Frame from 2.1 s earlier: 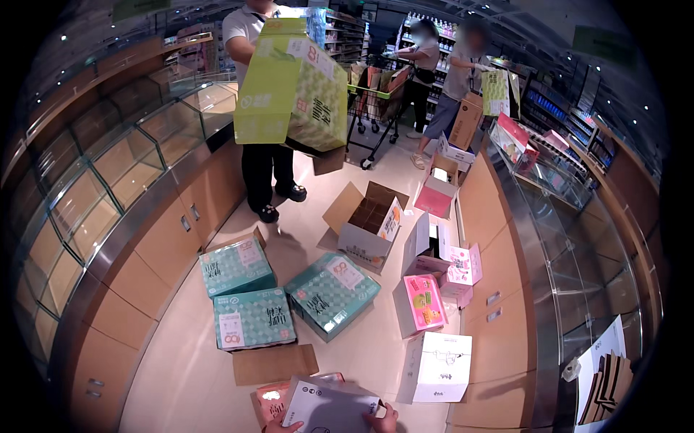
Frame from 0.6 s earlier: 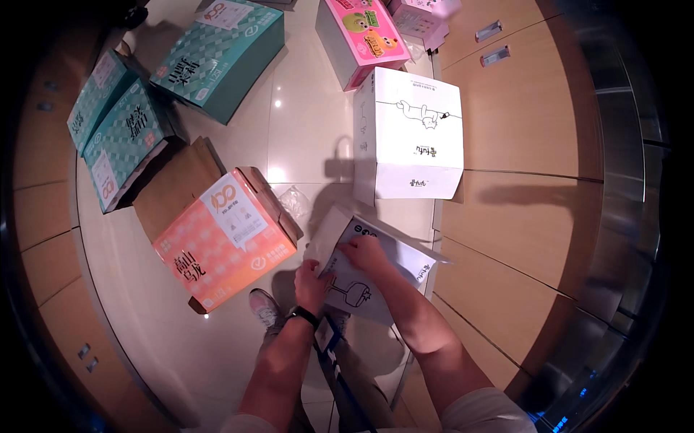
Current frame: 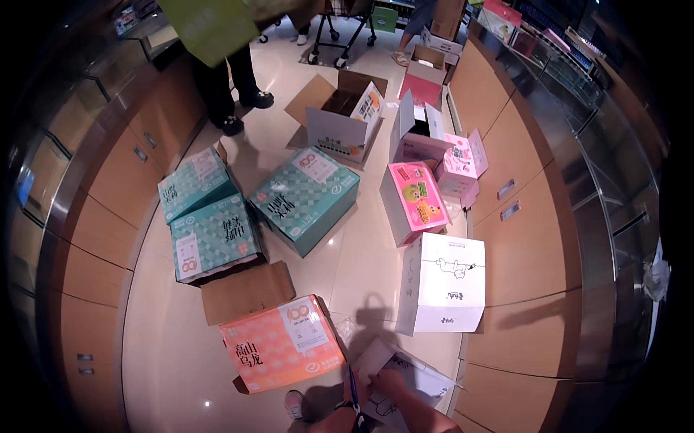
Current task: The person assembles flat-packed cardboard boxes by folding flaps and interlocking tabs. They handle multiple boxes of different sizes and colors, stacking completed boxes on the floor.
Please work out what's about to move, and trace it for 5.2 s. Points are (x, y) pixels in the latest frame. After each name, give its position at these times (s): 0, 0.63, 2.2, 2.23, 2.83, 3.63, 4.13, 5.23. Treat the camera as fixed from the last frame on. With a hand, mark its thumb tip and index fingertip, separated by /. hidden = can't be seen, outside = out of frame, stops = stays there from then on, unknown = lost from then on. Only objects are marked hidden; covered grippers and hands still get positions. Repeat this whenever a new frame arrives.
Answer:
white cardboard box with line drawings: (399, 384) (359, 413) hidden hidden hidden outside outside hidden
left hand: (375, 387)/(365, 374) outside unknown
right hand: (369, 382)/(379, 381) (402, 410)/(381, 420) unknown

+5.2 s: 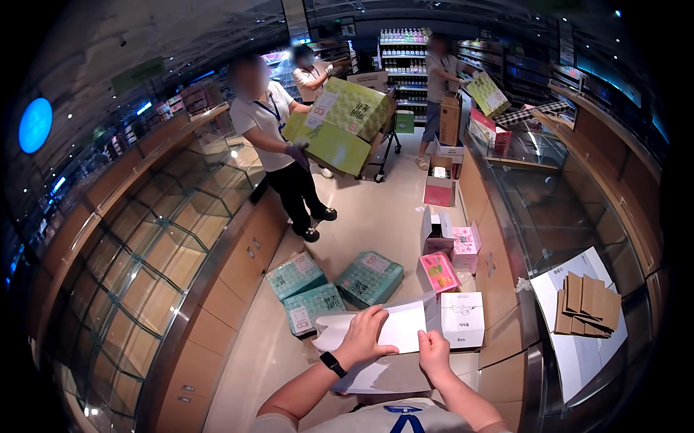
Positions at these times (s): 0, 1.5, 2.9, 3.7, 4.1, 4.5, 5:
white cardboard box with line drawings: (377, 346) (366, 360) (403, 361) (410, 356) (398, 344) (387, 346) (357, 364)
left hand: (397, 348)/(386, 313) (341, 324)/(348, 322) (395, 395)/(381, 382) (390, 406)/(383, 402) (377, 405)/(369, 407) (360, 408)/(344, 405) (357, 378)/(346, 370)
right hand: (420, 332)/(425, 343) (395, 380)/(408, 366) (383, 363)/(375, 356) (363, 347)/(372, 342) (374, 367)/(374, 359) (392, 370)/(407, 364) (370, 404)/(386, 395)

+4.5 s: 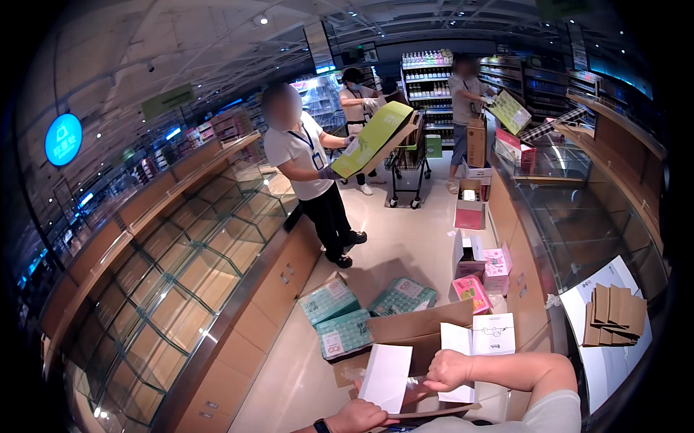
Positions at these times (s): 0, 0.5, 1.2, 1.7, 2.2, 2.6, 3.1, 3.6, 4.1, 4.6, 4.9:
white cardboard box with line drawings: (421, 366) (391, 383) (426, 366) (517, 250) (622, 319) (606, 319) stops
white cardboard box with yellow label: (492, 334) (492, 334) (492, 334) (492, 334) (492, 334) (492, 334) (492, 334) (485, 323) (484, 312) (435, 317) (385, 341)
left hand: (394, 424)/(378, 421) (390, 397)/(379, 391) (367, 383)/(379, 375) (400, 317)/(413, 302) (578, 315)/(589, 311) (515, 321)/(523, 312) (409, 386)/(404, 383) (452, 364)/(447, 361) (469, 356)/(465, 351) (390, 349)/(384, 349) (365, 382)/(351, 376)
right hand: (426, 388)/(440, 382) (404, 420)/(420, 410) (434, 313)/(449, 315) (531, 230)/(555, 232) (616, 376)/(622, 371) (569, 367)/(571, 364) (483, 361)/(485, 361) (498, 365)/(499, 376) (503, 358)/(504, 358) (455, 365)/(453, 358) (434, 394)/(431, 389)

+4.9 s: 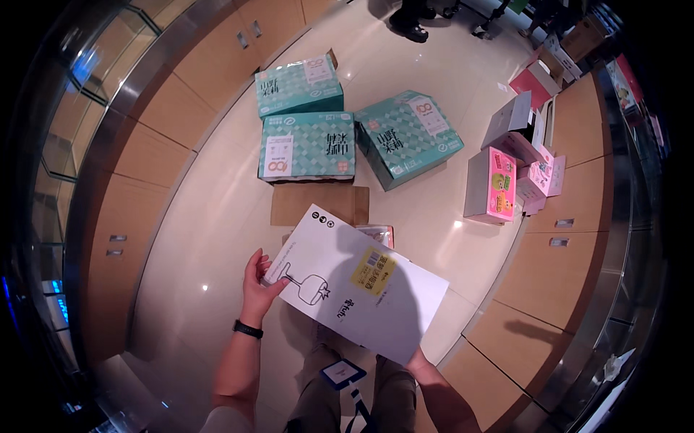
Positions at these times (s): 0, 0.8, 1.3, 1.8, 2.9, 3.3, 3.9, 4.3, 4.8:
white cardboard box with yellow label: (358, 284) (336, 294) (347, 274) (378, 304) (477, 297) (475, 292) (490, 324) (523, 374) (488, 430)
left hand: (290, 282)/(269, 256) (284, 285)/(278, 280) (297, 262)/(292, 263) (317, 286)/(319, 270) (448, 285)/(435, 278) (446, 281)/(438, 272) (456, 335)/(454, 313) (485, 379)/(491, 357) outside
right hand: (392, 337)/(392, 322) (287, 255)/(296, 267) (306, 241)/(316, 247) (423, 299)/(426, 306) (466, 273)/(464, 277) (458, 274)/(457, 273) (462, 324)/(467, 316) (504, 374)/(499, 389) (527, 419)/(510, 413)

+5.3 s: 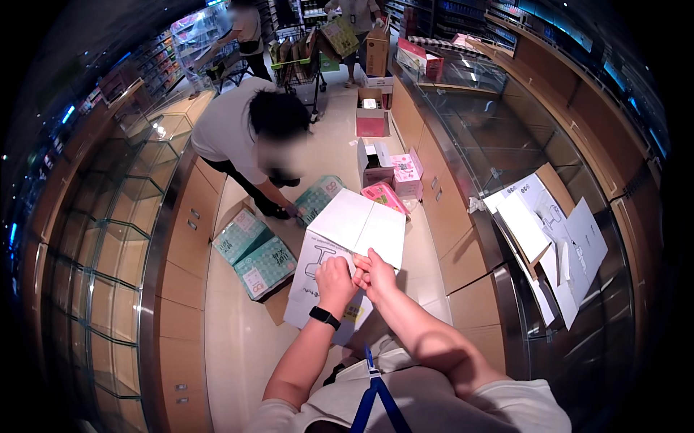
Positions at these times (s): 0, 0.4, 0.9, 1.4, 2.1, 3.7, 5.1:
white cardboard box with yellow label: (347, 258) (349, 248) (351, 269) (347, 243) (332, 256) (378, 319) (364, 314)
left hand: (356, 266)/(345, 269) (359, 264)/(351, 265) (354, 273)/(346, 283) (339, 274)/(331, 274) (335, 280)/(332, 289) (327, 322)/(316, 320) (268, 326)/(274, 335)
right hand: (369, 249)/(355, 257) (367, 244)/(353, 252) (358, 254)/(353, 266) (336, 254)/(332, 268) (335, 263)/(336, 273) (320, 298)/(327, 293) (318, 293)/(321, 290)

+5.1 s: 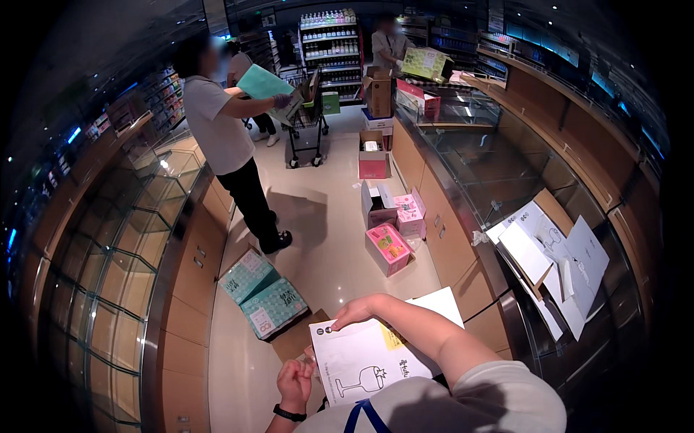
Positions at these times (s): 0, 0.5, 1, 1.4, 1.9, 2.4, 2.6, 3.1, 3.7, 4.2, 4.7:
white cardboard box with yellow label: (380, 346) (388, 344) (408, 330) (368, 331) (371, 328) (364, 326) (364, 335) (369, 317) (385, 316) (391, 312) (401, 307)
long clear packing tape strip: hidden hidden hidden hidden (388, 338) (382, 333) (385, 338) (364, 339) (343, 378) (284, 365) (306, 344)
left hand: (286, 361)/(292, 369) (328, 357)/(310, 348) (347, 349)/(337, 356) (382, 326)/(382, 342) (375, 339)/(376, 357) (378, 325)/(382, 341) (382, 336)/(380, 356) (353, 365)/(337, 385) (295, 416)/(280, 427) (208, 373)/(220, 387) (200, 310)/(187, 303)
right hand: (335, 329)/(336, 327) (349, 330)/(344, 325) (371, 316)/(361, 310) (363, 316)/(379, 312) (384, 298)/(382, 302) (385, 346)/(388, 340) (391, 348)/(401, 344) (420, 295)/(427, 301) (437, 281)/(448, 286) (453, 277)/(457, 288) (462, 320)/(465, 319)

